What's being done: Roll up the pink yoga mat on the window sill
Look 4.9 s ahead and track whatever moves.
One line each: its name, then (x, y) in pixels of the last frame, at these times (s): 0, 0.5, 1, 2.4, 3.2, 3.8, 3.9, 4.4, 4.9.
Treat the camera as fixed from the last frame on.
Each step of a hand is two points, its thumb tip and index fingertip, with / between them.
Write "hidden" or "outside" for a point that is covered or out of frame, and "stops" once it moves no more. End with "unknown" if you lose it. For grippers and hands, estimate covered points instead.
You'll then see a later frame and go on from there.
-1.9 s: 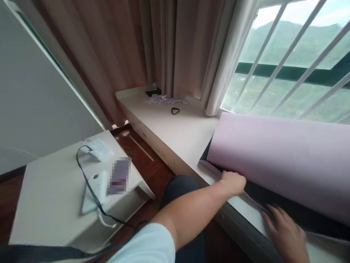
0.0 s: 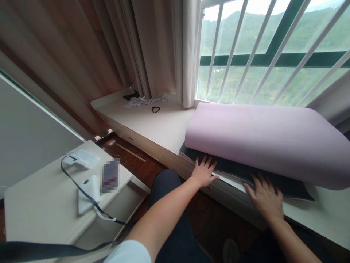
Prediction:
pink yoga mat: (260, 145) (261, 146) (249, 142) (244, 137) (244, 134) (249, 137) (249, 136) (247, 133) (245, 128)
left hand: (221, 178)/(216, 162) (227, 168)/(218, 162) (222, 172)/(217, 160) (218, 164)/(216, 161) (220, 159)/(217, 160) (225, 165)/(226, 165) (226, 166)/(228, 164) (226, 160)/(226, 160) (227, 158)/(225, 160)
right hand: (248, 185)/(253, 175) (248, 185)/(254, 175) (247, 183)/(252, 174) (233, 170)/(233, 171) (231, 163)/(229, 164) (231, 169)/(228, 166) (231, 169)/(228, 165) (230, 164)/(229, 157) (229, 166)/(229, 161)

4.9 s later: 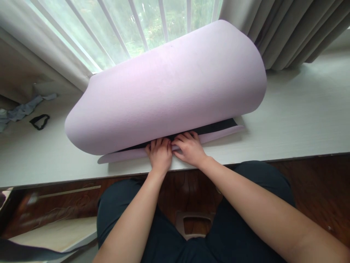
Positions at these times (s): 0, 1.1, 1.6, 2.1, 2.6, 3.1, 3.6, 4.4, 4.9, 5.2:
pink yoga mat: (168, 95) (176, 109) (179, 101) (180, 100) (178, 104) (176, 101) (174, 107) (170, 104) (172, 106) (169, 104)
left hand: (169, 142)/(169, 143) (170, 157)/(170, 152) (169, 153)/(166, 152) (169, 152)/(166, 151) (172, 154)/(168, 153) (170, 152)/(168, 151) (170, 149)/(168, 150) (169, 146)/(168, 146) (169, 147)/(169, 146) (170, 149)/(169, 149)
right hand: (174, 150)/(173, 144) (176, 156)/(176, 152) (172, 151)/(176, 149) (171, 144)/(176, 144) (173, 143)/(179, 144) (173, 142)/(178, 142) (175, 140)/(179, 142) (177, 141)/(179, 136) (177, 147)/(177, 145) (175, 147)/(177, 144)

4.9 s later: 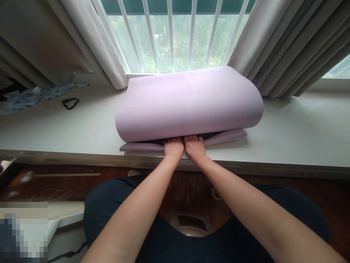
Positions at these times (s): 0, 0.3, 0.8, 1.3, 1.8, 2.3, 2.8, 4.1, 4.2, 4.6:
left hand: (179, 141)/(178, 142) (180, 142)/(178, 143) (165, 151)/(160, 149) (165, 148)/(160, 149) (166, 149)/(160, 150) (161, 144)/(157, 150) (151, 155)/(149, 153) (151, 144)/(145, 149) (151, 145)/(146, 150) (151, 146)/(148, 147)

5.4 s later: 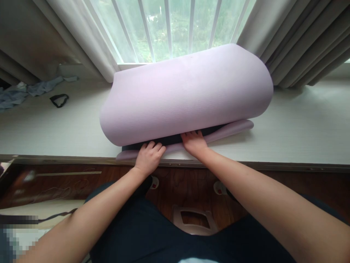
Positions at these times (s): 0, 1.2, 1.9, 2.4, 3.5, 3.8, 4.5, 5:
pink yoga mat: (186, 101) (175, 104) stops
left hand: (160, 151)/(163, 150) (168, 143)/(167, 145) (173, 146)/(173, 147) (178, 146)/(172, 147) (179, 145)/(173, 146) (179, 146)/(174, 146) (183, 149)/(183, 143) (195, 150)/(191, 138)
right hand: (185, 138)/(182, 134) (184, 137)/(183, 132) (183, 137)/(179, 131) (181, 137)/(179, 131) (196, 134)/(199, 137) (196, 135)/(198, 132) (195, 135)/(194, 127) (193, 134)/(194, 127)

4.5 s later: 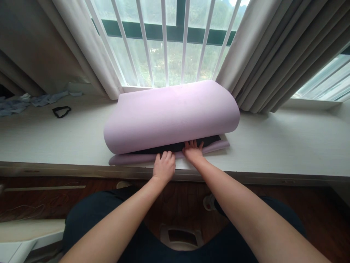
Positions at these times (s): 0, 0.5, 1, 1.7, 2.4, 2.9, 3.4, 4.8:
left hand: (174, 161)/(174, 155) (184, 162)/(181, 150) (184, 161)/(181, 150) (184, 162)/(181, 150) (184, 161)/(180, 150) (182, 160)/(180, 151) (175, 157)/(174, 151) (169, 156)/(167, 154)
right hand: (185, 148)/(185, 141) (183, 148)/(185, 141) (194, 150)/(198, 148) (196, 147)/(197, 143) (195, 146)/(202, 145) (194, 146)/(201, 148) (194, 146)/(198, 147) (198, 150)/(199, 147)

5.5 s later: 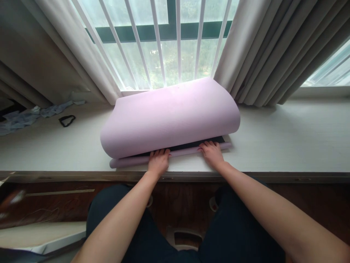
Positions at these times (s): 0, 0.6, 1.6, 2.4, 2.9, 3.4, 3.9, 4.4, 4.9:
right hand: (199, 149)/(199, 147) (200, 154)/(200, 151) (197, 155)/(197, 151) (195, 151)/(197, 148) (196, 150)/(197, 149) (194, 150)/(194, 149) (194, 149)/(194, 148) (192, 153)/(193, 147) (193, 153)/(193, 147)

